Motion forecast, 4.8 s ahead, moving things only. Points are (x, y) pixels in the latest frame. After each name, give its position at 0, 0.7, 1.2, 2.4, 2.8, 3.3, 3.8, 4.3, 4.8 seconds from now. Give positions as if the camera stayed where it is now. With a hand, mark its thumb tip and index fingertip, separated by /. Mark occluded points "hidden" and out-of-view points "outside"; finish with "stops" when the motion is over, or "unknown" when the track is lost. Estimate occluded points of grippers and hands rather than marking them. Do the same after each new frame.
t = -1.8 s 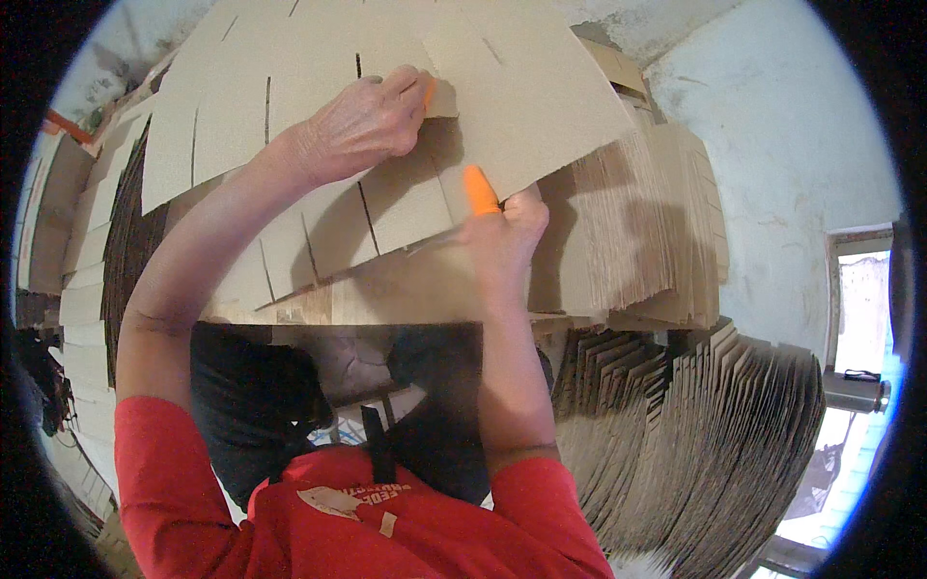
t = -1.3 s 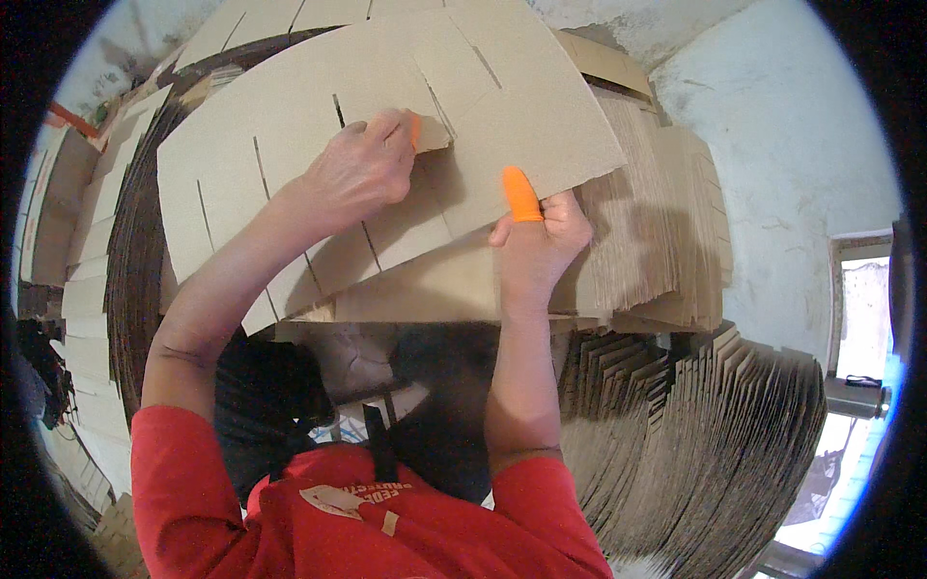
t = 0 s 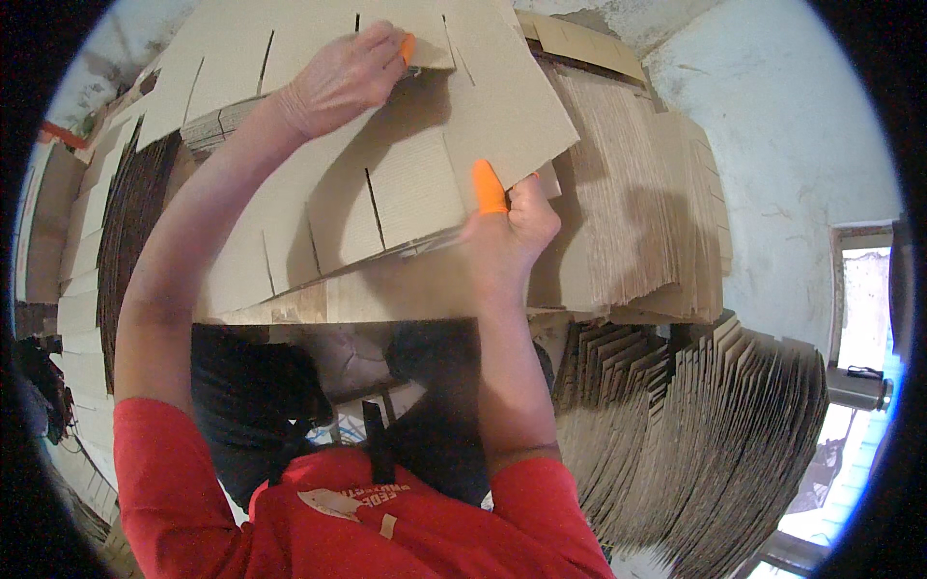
short slotted cardboard sheet: (500, 104) (440, 122) (371, 282) (328, 257) (326, 255) (351, 284) stops
long slotted cardboard strip: hidden hidden (297, 344) (275, 292) (289, 288) (300, 288) (300, 288) (307, 290) (306, 304)
long slotted cardboard strip: hidden hidden (181, 508) (160, 369) (178, 342) (162, 377) stops
long slotted cardboard strip: (336, 203) (285, 281) (212, 347) (188, 270) (206, 245) (199, 261) stops
long slotted cardboard strip: (290, 43) (194, 158) (119, 395) (127, 311) (136, 268) (94, 367) stops
short slotted cardboard sheet: hidden hidden hidden (504, 219) (504, 219) (504, 219) (587, 197) (328, 301) (338, 252)
left hand: (382, 74)/(394, 49) (353, 121)/(364, 93) (283, 299)/(249, 147) (106, 267)/(122, 227) (94, 215)/(126, 178) (99, 238)/(106, 208) (95, 328)/(89, 291) (287, 287)/(282, 258) (293, 290)/(289, 278)
right hand: (482, 189)/(488, 177) (449, 175)/(517, 114) (440, 121)/(429, 54) (480, 263)/(480, 226) (495, 265)/(488, 230) (583, 224)/(604, 209) (657, 212)/(672, 199) (557, 220)/(587, 105) (471, 213)/(476, 116)

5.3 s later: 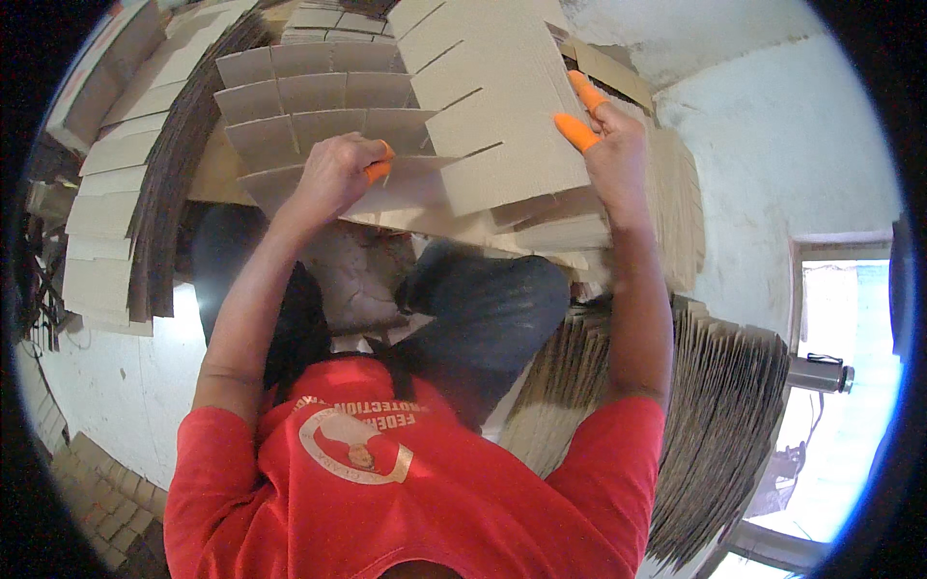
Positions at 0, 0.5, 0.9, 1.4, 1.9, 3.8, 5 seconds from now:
long slotted cardboard strip: (384, 188) (366, 193) (387, 188) (387, 188) (358, 191) (370, 187) (307, 203)
short slotted cardboard sheet: (495, 104) (445, 124) (443, 138) (443, 138) (443, 138) (443, 138) hidden
short slotted cardboard sheet: hidden hidden (581, 137) (589, 146) (486, 93) (378, 136) hidden
short slotted cardboard sheet: hidden hidden hidden hidden hidden (576, 152) (366, 92)
left hand: (382, 167)/(386, 155) (384, 170)/(386, 159) (380, 175)/(390, 145) (340, 185)/(343, 150) (343, 182)/(340, 168) (323, 182)/(326, 140) (297, 184)/(290, 174)
right hand: (552, 120)/(569, 72) (503, 138)/(503, 95) (506, 159)/(521, 134) (618, 194)/(632, 188) (586, 150)/(609, 101) (592, 195)/(609, 185) (426, 109)/(450, 37)

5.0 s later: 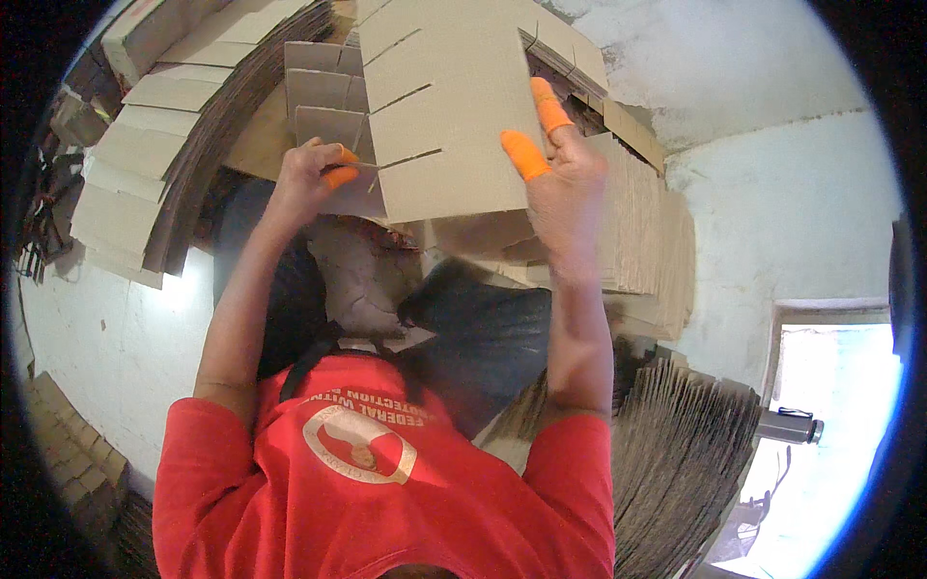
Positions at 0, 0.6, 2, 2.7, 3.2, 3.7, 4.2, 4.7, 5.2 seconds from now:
short slotted cardboard sheet: (446, 109) (391, 104) hidden hidden hidden hidden hidden hidden hidden
short slotted cardboard sheet: hidden hidden (592, 221) (592, 221) (594, 215) (805, 255) (855, 400) (631, 91) (451, 85)
left hand: (350, 175)/(346, 164) (351, 171)/(351, 159) (367, 129)/(401, 107) outside (188, 74)/(191, 54) (200, 108)/(203, 79) (253, 92)/(254, 61) (358, 63)/(396, 46) (336, 42)/(353, 46)
right hand: (503, 138)/(538, 84) (433, 124)/(444, 74) (430, 159)/(437, 148) (600, 243)/(644, 239) (603, 247)/(609, 239) (760, 314)/(776, 323) (824, 421)/(831, 425) (678, 179)/(685, 151) (519, 146)/(522, 129)

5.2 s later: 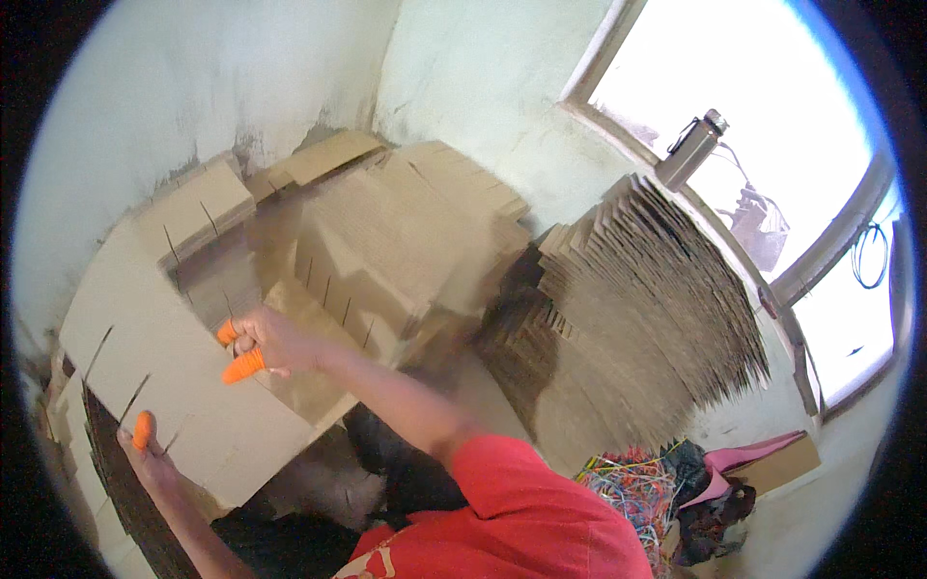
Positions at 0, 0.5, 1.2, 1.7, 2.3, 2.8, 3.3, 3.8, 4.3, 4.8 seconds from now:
short slotted cardboard sheet: (181, 369) (279, 221) (313, 210) (339, 213) (316, 219) (320, 198) (307, 196) (282, 216) (280, 218) (289, 204)
long slotted cardboard strip: (181, 214) hidden hidden (161, 241) (156, 257) (166, 286) (202, 360) (229, 367) (229, 364) (242, 365)
long slotted cardboard strip: hidden hidden hidden hidden hidden hidden (155, 251) (143, 258) (144, 261) (166, 289)
left hand: (121, 425)/(129, 407) (158, 290)/(151, 268) (197, 254)/(193, 231) (225, 235)/(222, 205) (191, 259)/(190, 236) (217, 286)/(215, 262) (281, 362)/(275, 344) (194, 244)/(185, 224) (186, 239)/(190, 215) (230, 276)/(226, 271)
right hand: (238, 375)/(229, 355) (300, 263)/(300, 266) (358, 232)/(361, 237) (387, 237)/(401, 228) (355, 238)/(351, 241) (369, 245)/(373, 247) (327, 262)/(338, 267) (307, 277)/(301, 277) (295, 273)/(297, 276) (302, 280)/(304, 277)

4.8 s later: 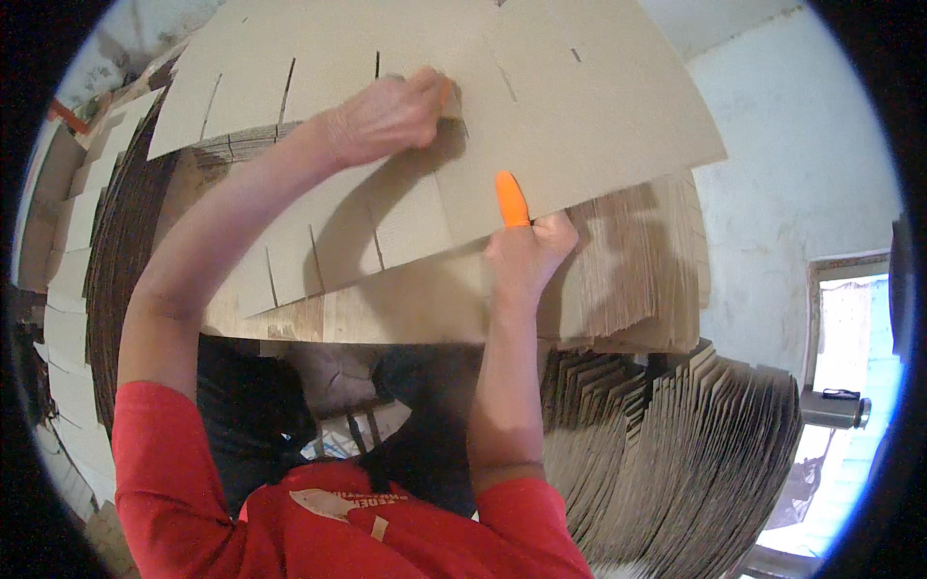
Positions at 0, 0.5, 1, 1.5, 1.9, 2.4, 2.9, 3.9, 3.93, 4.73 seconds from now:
short slotted cardboard sheet: (565, 109) (544, 104) (536, 112) (553, 105) (554, 105) (535, 107) (507, 125) (512, 125) (513, 129) (517, 122)
long slotted cardboard strip: (348, 232) (350, 260) (353, 287) hidden hidden hidden hidden hidden hidden hidden
long slotted cardboard strip: (319, 72) (322, 190) (346, 204) (354, 217) (364, 228) hidden hidden hidden hidden hidden
long slotted cardboard strip: hidden (325, 24) (310, 35) (299, 77) (318, 93) (313, 137) (399, 207) (403, 213) (403, 217) (350, 244)
long slotted cardboard strip: hidden hidden hidden hidden hidden (324, 18) (403, 10) (411, 40) (421, 40) (305, 77)
left hand: (414, 117)/(414, 107) (437, 273)/(445, 234) (389, 54)/(399, 34) (405, 70)/(410, 63) (423, 117)/(422, 105) (417, 177)/(429, 154) (374, 48)/(383, 15) (378, 60)/(420, 37) (384, 72)/(428, 51) (382, 98)/(409, 63)
right hand: (501, 197)/(505, 194) (496, 181)/(497, 201) (479, 188)/(487, 204) (482, 191)/(484, 208) (486, 189)/(492, 212) (500, 185)/(512, 192) (495, 187)/(507, 193) (504, 191)/(526, 187) (506, 191)/(528, 187) (493, 195)/(511, 196)

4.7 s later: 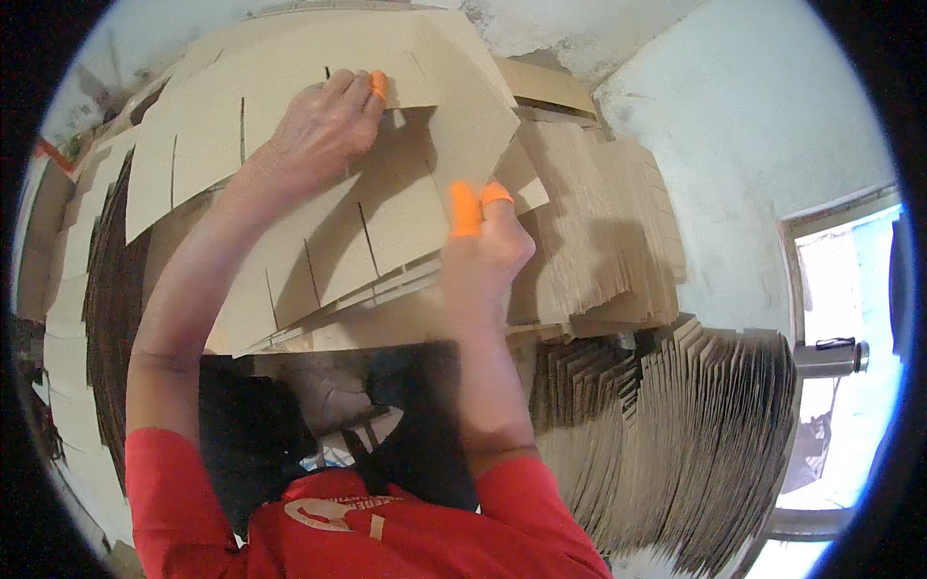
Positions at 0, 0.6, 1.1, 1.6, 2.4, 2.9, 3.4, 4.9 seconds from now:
short slotted cardboard sheet: (471, 123) (453, 114) (339, 185) (372, 243) (395, 259) (352, 336) stops
long slotted cardboard strip: hidden hidden (300, 365) (291, 352) (304, 326) (296, 343) (292, 337) (265, 351)
long slotted cardboard strip: hidden hidden (285, 330) (272, 310) (280, 291) (250, 333) stops
long slotted cardboard strip: (333, 246) (309, 284) (263, 298) (249, 281) (264, 241) (229, 252) stops
long slotted cardboard strip: (282, 101) (248, 180) (209, 279) (206, 258) (242, 207) (222, 231) (222, 231) (203, 211)
short slotted cardboard sheet: hidden hidden hidden hidden (511, 225) (540, 204) (401, 235) (303, 287)
left hand: (350, 116)/(371, 82) (345, 188)/(354, 151) (277, 194)/(267, 178) (187, 356)/(164, 321) (192, 267)/(188, 261) (205, 310)/(193, 279) (285, 329)/(282, 317) (226, 185)/(226, 182)
right hand: (455, 188)/(472, 188) (447, 193)/(461, 197) (364, 145)/(358, 138) (453, 213)/(473, 184) (540, 245)/(556, 238) (591, 224)/(605, 209) (511, 209)/(529, 130) (373, 250)/(352, 200)

